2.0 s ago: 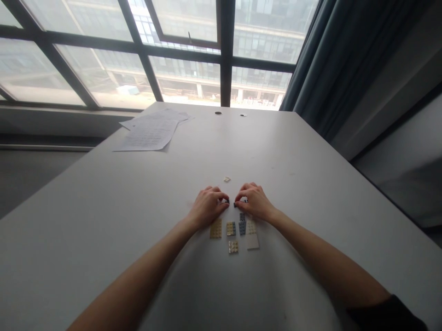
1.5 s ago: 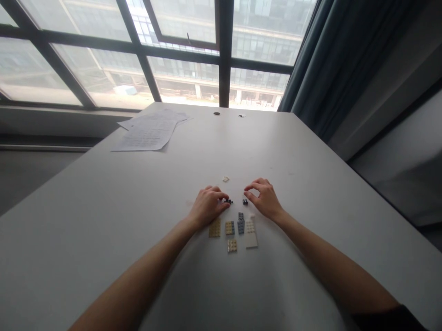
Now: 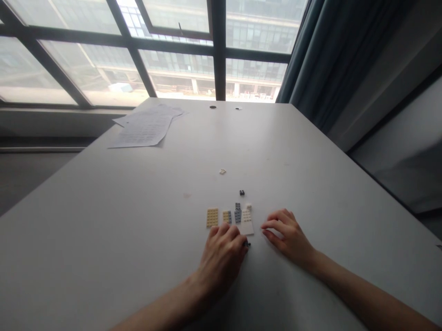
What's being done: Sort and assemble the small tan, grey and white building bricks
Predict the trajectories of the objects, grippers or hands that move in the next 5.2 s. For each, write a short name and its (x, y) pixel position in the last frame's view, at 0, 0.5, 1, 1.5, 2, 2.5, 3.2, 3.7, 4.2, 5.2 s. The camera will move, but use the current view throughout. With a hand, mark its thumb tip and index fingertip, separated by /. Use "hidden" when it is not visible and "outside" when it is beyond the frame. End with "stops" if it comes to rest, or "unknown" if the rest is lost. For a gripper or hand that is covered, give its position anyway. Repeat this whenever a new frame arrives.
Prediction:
small white curved piece: (222, 172) (222, 172) (222, 172) (222, 172) (222, 172) (221, 172) (260, 197) (250, 200) (246, 200) (246, 200)
left hand: (245, 247)/(245, 247) (240, 248)/(241, 245) (239, 245)/(239, 248) (211, 214)/(211, 212) (193, 203)/(191, 203) (199, 189)/(199, 190) stops
right hand: (266, 229)/(263, 230) (254, 246)/(250, 243) (249, 246)/(246, 243) (256, 209)/(252, 206) (253, 205)/(251, 205) (220, 173)/(222, 170) (262, 200)/(259, 196) (255, 200)/(251, 200) (248, 193)/(246, 192) (236, 198)/(234, 197)

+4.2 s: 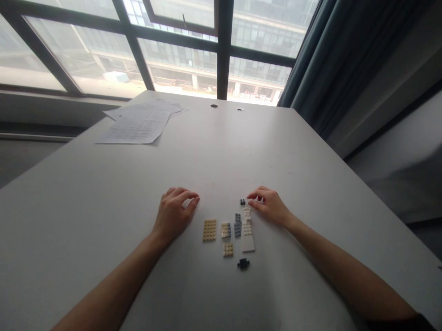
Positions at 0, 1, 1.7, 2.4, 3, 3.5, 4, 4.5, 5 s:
large tan plate: (209, 231) (209, 231) (209, 231) (209, 231) (210, 230) (209, 230) (281, 202) stops
left hand: (197, 198)/(197, 199) (197, 197)/(198, 199) (191, 193)/(191, 190) (208, 238)/(212, 214) (210, 237)/(216, 216) (209, 234)/(214, 217) (282, 207)/(285, 193) (281, 210)/(284, 198) (220, 199)/(220, 188)
right hand: (249, 202)/(247, 200) (236, 207)/(234, 206) (282, 206)/(280, 207) (274, 213)/(272, 212) (273, 214)/(271, 213) (276, 213)/(273, 212) (310, 202)/(306, 200) (308, 200)/(304, 199) (299, 208)/(295, 205)

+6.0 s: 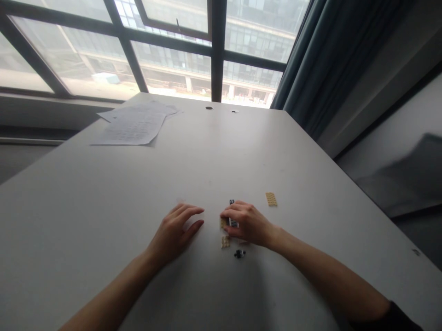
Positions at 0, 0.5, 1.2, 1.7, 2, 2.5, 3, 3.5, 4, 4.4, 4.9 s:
tan and grey plate: (224, 222) (286, 200) stops
small tan plate: (225, 242) (225, 242) (225, 242) (224, 244) (223, 246) (269, 216) (277, 216) stops
smooth white tile: (244, 236) (244, 236) (244, 236) (244, 236) (244, 236) (244, 236) (244, 236) (244, 236) (259, 237) (290, 218) (290, 215)
right hand: (226, 227)/(221, 220) (288, 204)/(282, 199) (277, 206)/(271, 197) (225, 251)/(224, 244) (223, 246)/(224, 247) (270, 219)/(265, 216) (278, 219)/(274, 215) (268, 230)/(261, 225) (267, 255)/(254, 249) (296, 230)/(287, 225) (270, 233)/(262, 225)

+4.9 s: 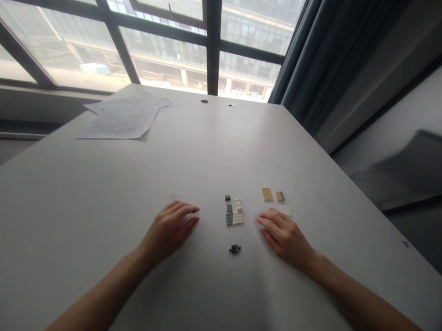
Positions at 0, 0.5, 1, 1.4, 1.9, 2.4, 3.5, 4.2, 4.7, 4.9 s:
small white curved piece: (238, 200) (238, 200) (238, 200) (238, 200) (238, 200) (238, 200) (286, 181) (289, 193) stops
grey and white studded plates: (234, 219) (233, 220) (236, 219) (284, 227) (289, 223) stops
small white brick: (240, 209) (240, 209) (240, 209) (240, 209) (240, 209) (240, 209) (287, 186) (291, 196) stops
right hand: (266, 228)/(257, 221) (242, 234)/(234, 224) (235, 239)/(229, 230) (287, 246)/(277, 235) (291, 239)/(284, 229) (247, 213)/(241, 205) (287, 184)/(283, 184) (293, 196)/(290, 196) (290, 195)/(286, 194) (260, 210)/(253, 206)

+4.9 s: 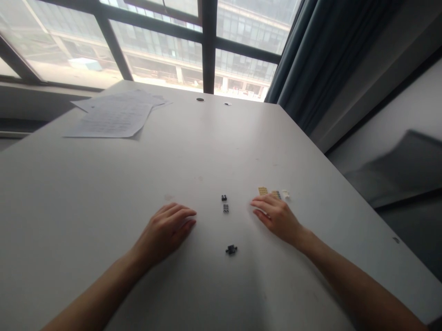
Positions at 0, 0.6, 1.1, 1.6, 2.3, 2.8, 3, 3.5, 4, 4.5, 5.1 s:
dark grey axle brick: (231, 249) (231, 249) (231, 249) (230, 250) (272, 233) hidden hidden hidden (275, 233) stops
small black brick: (224, 198) (224, 198) (224, 198) (224, 198) (224, 198) (224, 198) (224, 196) (255, 193) stops
small grey plate: (226, 209) (242, 216) (266, 219) stops
right hand: (257, 210)/(250, 206) (245, 229)/(238, 227) (269, 232)/(263, 226) (239, 269)/(229, 255) (279, 247)/(271, 237) (228, 224)/(226, 207) (219, 218)/(221, 201) (254, 211)/(252, 201) (238, 261)/(239, 261) (237, 269)/(237, 268) (237, 269)/(236, 269)

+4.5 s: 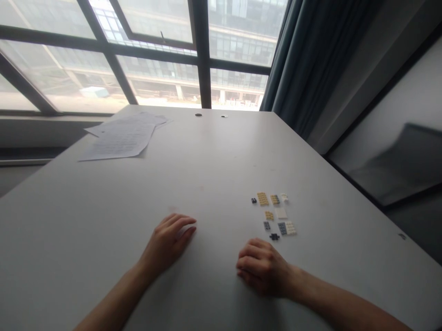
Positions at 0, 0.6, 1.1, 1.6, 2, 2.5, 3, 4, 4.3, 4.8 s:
dark grey axle brick: (275, 237) (275, 237) (275, 237) (275, 237) (275, 237) (275, 237) (275, 237) (197, 230) (192, 226) (184, 221)
small black brick: (253, 200) (253, 200) (253, 200) (253, 200) (253, 200) (253, 200) (253, 200) (253, 200) (222, 210) (161, 229)
large tan plate: (262, 199) (262, 199) (262, 199) (262, 199) (262, 199) (262, 199) (262, 199) (188, 209) (177, 216) (168, 218)
tan and grey plate: (275, 200) (275, 200) (275, 200) (275, 200) (275, 200) (275, 200) (275, 200) (196, 200) hidden hidden
small tan plate: (269, 216) (269, 216) (269, 216) (269, 216) (269, 216) (269, 216) (269, 216) (189, 221) (182, 225) (171, 231)
small grey plate: (267, 225) (267, 225) (267, 225) (267, 225) (267, 225) (267, 225) (267, 225) (267, 225) (267, 225) (166, 243)
left hand: (192, 230)/(194, 225) (191, 229)/(193, 224) (193, 230)/(196, 227) (131, 265)/(143, 210) (186, 323)/(200, 251) (189, 286)/(202, 252) (261, 249)/(262, 204) (174, 204)/(164, 186) (178, 220)/(178, 195) (170, 253)/(165, 210)
right hand: (240, 274)/(240, 274) (240, 274)/(239, 274) (247, 264)/(245, 263) (291, 245)/(281, 192) (240, 312)/(217, 253) (233, 286)/(224, 259) (266, 233)/(278, 198) (197, 245)/(207, 200) (174, 241)/(179, 199) (187, 231)/(188, 204)

